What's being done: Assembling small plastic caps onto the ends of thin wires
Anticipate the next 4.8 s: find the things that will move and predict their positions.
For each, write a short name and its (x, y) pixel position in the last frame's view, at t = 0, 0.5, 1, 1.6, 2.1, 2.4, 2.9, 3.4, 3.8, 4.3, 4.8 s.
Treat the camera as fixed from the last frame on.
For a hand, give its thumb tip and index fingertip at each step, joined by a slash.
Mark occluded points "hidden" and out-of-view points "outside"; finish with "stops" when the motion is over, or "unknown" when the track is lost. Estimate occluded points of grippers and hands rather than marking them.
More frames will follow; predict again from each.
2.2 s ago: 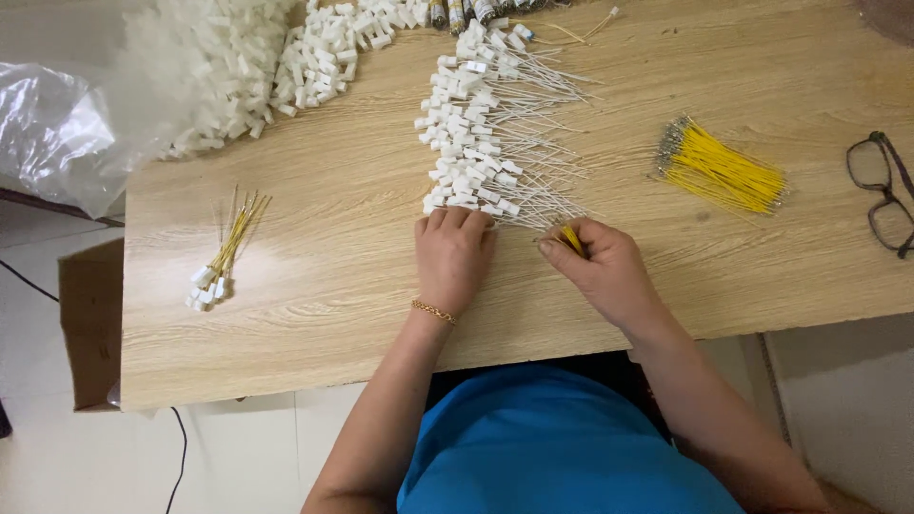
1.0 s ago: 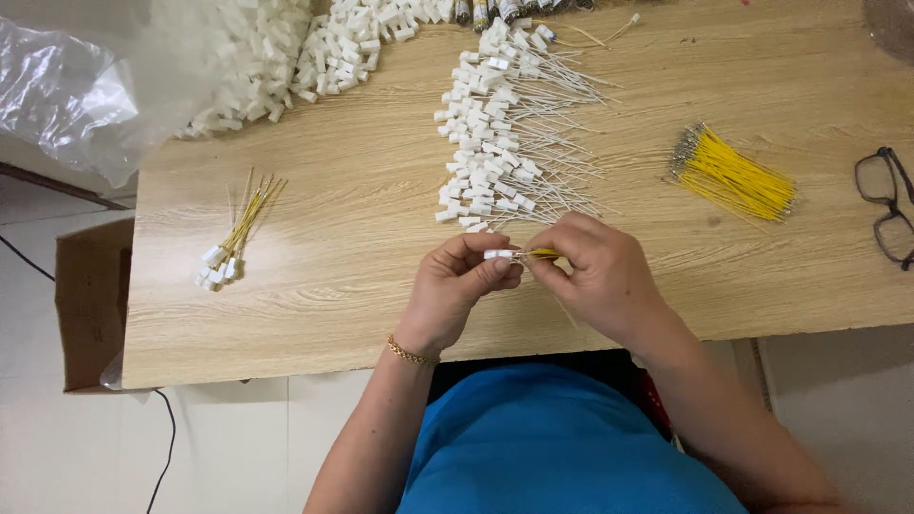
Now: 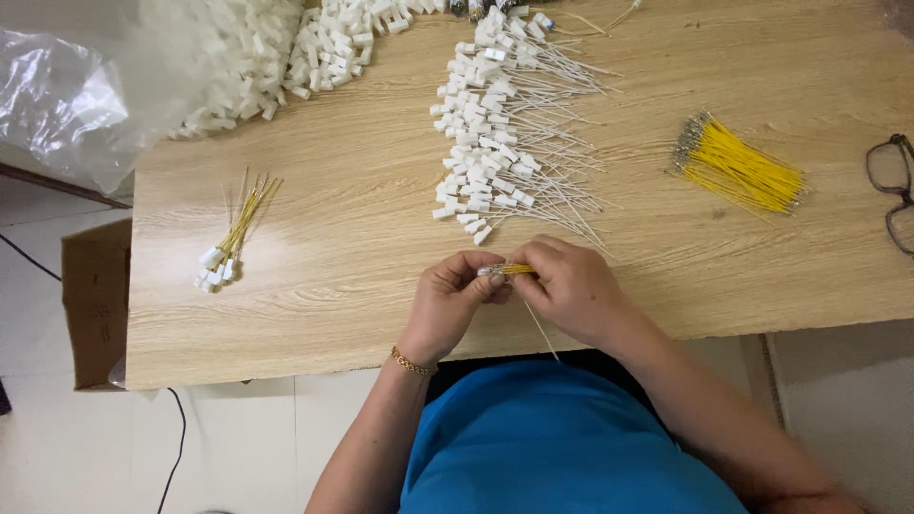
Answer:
small bunch of yellow wires: (520, 268) (587, 211) (590, 209) (569, 206) (541, 224) (536, 238) (541, 239) (543, 224) (542, 227) (555, 226) (565, 246)
white plastic cap with wire: (490, 271) (482, 281) (475, 291) stops
left hand: (505, 275)/(502, 260) (477, 273)/(476, 266) (449, 196)/(442, 174) (454, 200)/(451, 176) (475, 219)/(478, 204) (495, 237)/(494, 233) (496, 236)/(494, 236) (497, 241)/(496, 236) (499, 241)/(500, 236) (498, 245)/(503, 243) (484, 239)/(485, 225)
right hand: (511, 276)/(518, 269) (574, 210)/(571, 224) (582, 219)/(577, 216) (564, 215)/(557, 223) (534, 232)/(532, 230) (521, 241)/(514, 240) (518, 243)/(517, 237) (524, 236)/(526, 235) (522, 239)/(524, 241) (536, 224)/(531, 240) (529, 256)/(532, 253)

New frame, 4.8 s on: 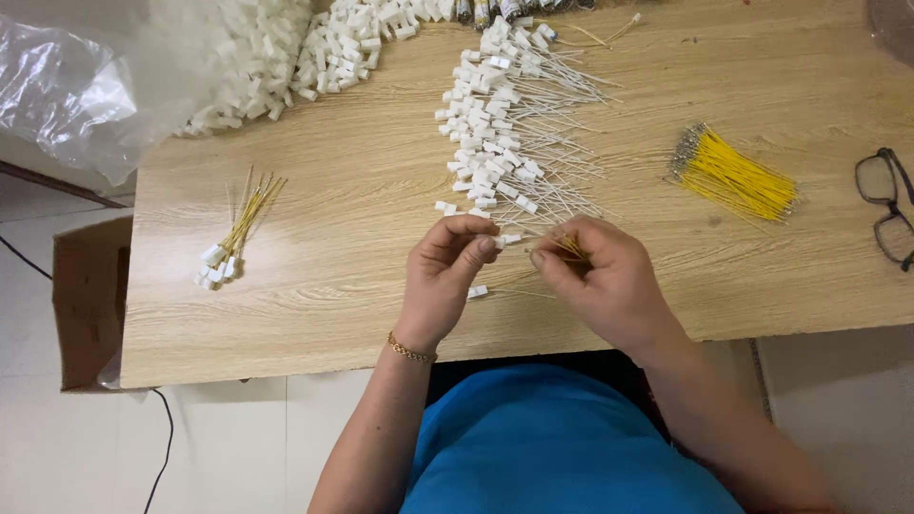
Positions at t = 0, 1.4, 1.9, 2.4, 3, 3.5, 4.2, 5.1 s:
small bunch of yellow wires: (570, 247) (558, 254) (563, 253) (545, 258) (653, 186) (591, 230) (553, 250) (566, 243)
white plastic cap with wire: (498, 241) (510, 253) (514, 257) (517, 261) hidden hidden hidden hidden
left hand: (490, 241)/(491, 227) (502, 250)/(500, 240) (504, 252)/(501, 246) (507, 257)/(507, 251) (489, 279)/(488, 271) (515, 251)/(510, 236) (491, 245)/(497, 236) (504, 245)/(507, 231)
right hand: (535, 257)/(538, 253) (536, 252)/(536, 258) (539, 257)/(545, 258) (529, 259)/(537, 261) (641, 191)/(634, 181) (582, 231)/(580, 230) (532, 251)/(528, 247) (545, 250)/(547, 240)

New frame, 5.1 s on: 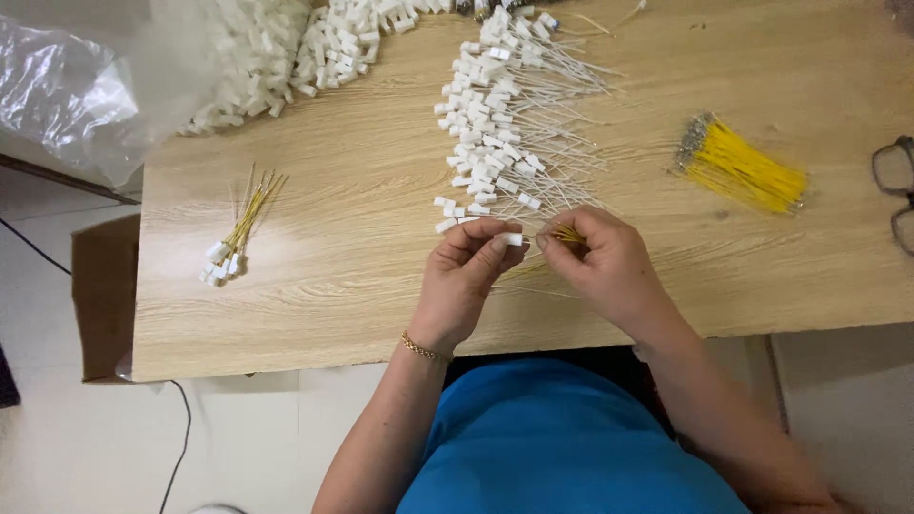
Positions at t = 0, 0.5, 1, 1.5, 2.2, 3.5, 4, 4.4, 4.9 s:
small bunch of yellow wires: (566, 237) (571, 247) (545, 254) (535, 260) (716, 201) (550, 228) (586, 233) (586, 247) (535, 253)
white plastic cap with wire: (510, 238) (521, 242) (499, 254) (507, 262) hidden hidden hidden hidden hidden
white plastic cap with wire: hidden hidden hidden hidden hidden (488, 227) (540, 236) (522, 237) (503, 250)
left hand: (502, 239)/(505, 225) (510, 242)/(511, 228) (493, 252)/(493, 238) (504, 262)/(503, 250) (486, 265)/(488, 254) (487, 238)/(489, 217) (537, 240)/(541, 231) (529, 242)/(522, 222) (497, 249)/(489, 232)
right hand: (544, 244)/(546, 234) (546, 245)/(550, 236) (529, 258)/(528, 252) (520, 267)/(523, 262) (720, 173)/(727, 169) (534, 237)/(530, 227) (560, 238)/(557, 233) (554, 255)/(558, 247) (515, 253)/(516, 250)

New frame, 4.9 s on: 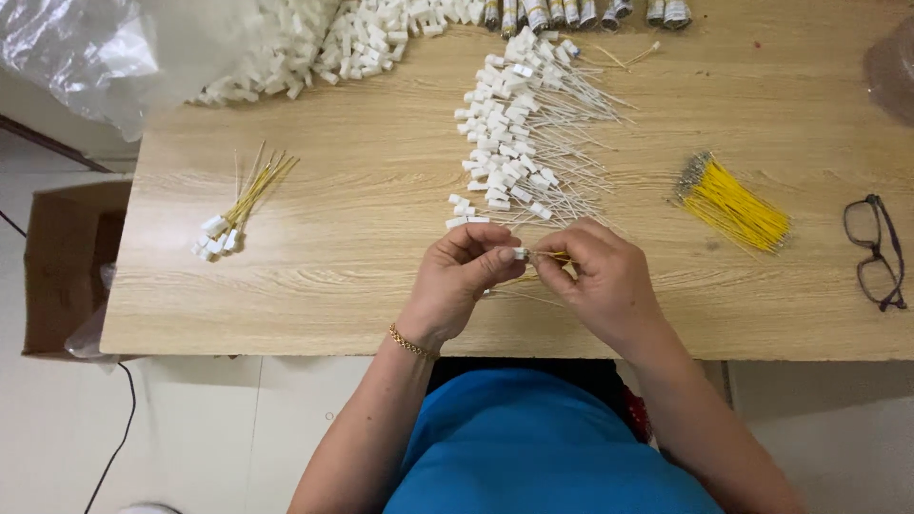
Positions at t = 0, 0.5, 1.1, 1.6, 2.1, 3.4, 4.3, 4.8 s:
small bunch of yellow wires: (554, 257) (572, 256) (570, 263) (595, 243) (619, 225) (596, 226) (592, 241) (584, 235)
white plastic cap with wire: (517, 253) (523, 255) (533, 262) hidden hidden hidden hidden hidden
white plastic cap with wire: hidden hidden hidden hidden hidden (523, 192) (532, 233) (531, 234)
left hand: (512, 251)/(505, 235) (516, 251)/(512, 238) (522, 257)/(519, 248) (504, 265)/(499, 252) (499, 217)/(504, 209) (518, 207)/(526, 186) (521, 229)/(527, 215) (521, 231)/(529, 218)
right hand: (535, 255)/(537, 252) (548, 255)/(552, 253) (549, 265)/(550, 266) (536, 260)/(540, 263) (610, 222)/(610, 216) (575, 228)/(576, 220) (563, 243)/(566, 233) (568, 236)/(562, 237)

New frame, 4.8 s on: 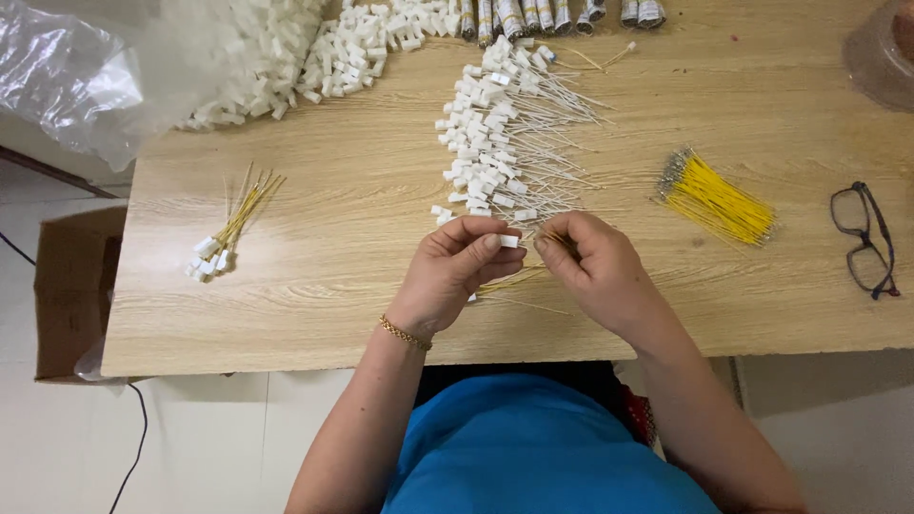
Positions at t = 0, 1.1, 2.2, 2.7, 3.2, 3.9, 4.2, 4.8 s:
small bunch of yellow wires: (560, 240) hidden (609, 232) (604, 229) (621, 226) (559, 246) (556, 248) (548, 249)
white plastic cap with wire: hidden hidden hidden hidden (532, 199) (507, 241) stops
left hand: (498, 239)/(506, 225) (485, 221)/(489, 210) (524, 218)/(526, 211) (515, 206)/(519, 208) (533, 203)/(542, 191) (501, 241)/(506, 222) (497, 239)/(502, 224) (499, 240)/(501, 227)
right hand: (544, 242)/(539, 243) (604, 198)/(594, 190) (585, 228)/(587, 222) (577, 227)/(577, 220) (587, 213)/(588, 208) (531, 247)/(535, 244) (530, 247)/(523, 238) (522, 248)/(528, 248)

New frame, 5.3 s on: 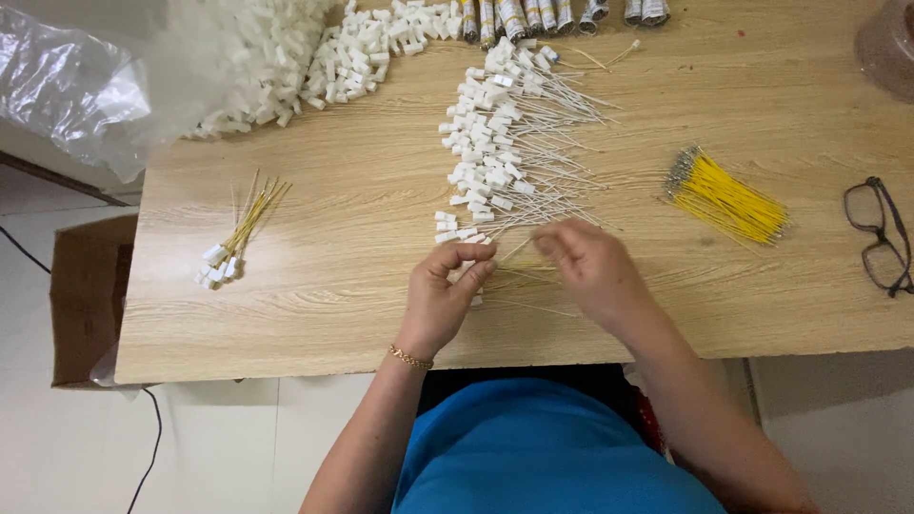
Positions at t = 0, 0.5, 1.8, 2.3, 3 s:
left hand: (492, 263)/(490, 249) (486, 196)/(486, 179) (488, 237)/(497, 228) (494, 239)/(504, 235) (502, 243)/(509, 238)
right hand: (544, 236)/(533, 236) (592, 211)/(588, 212) (529, 247)/(527, 245) (526, 252)/(523, 254) (525, 250)/(524, 252)

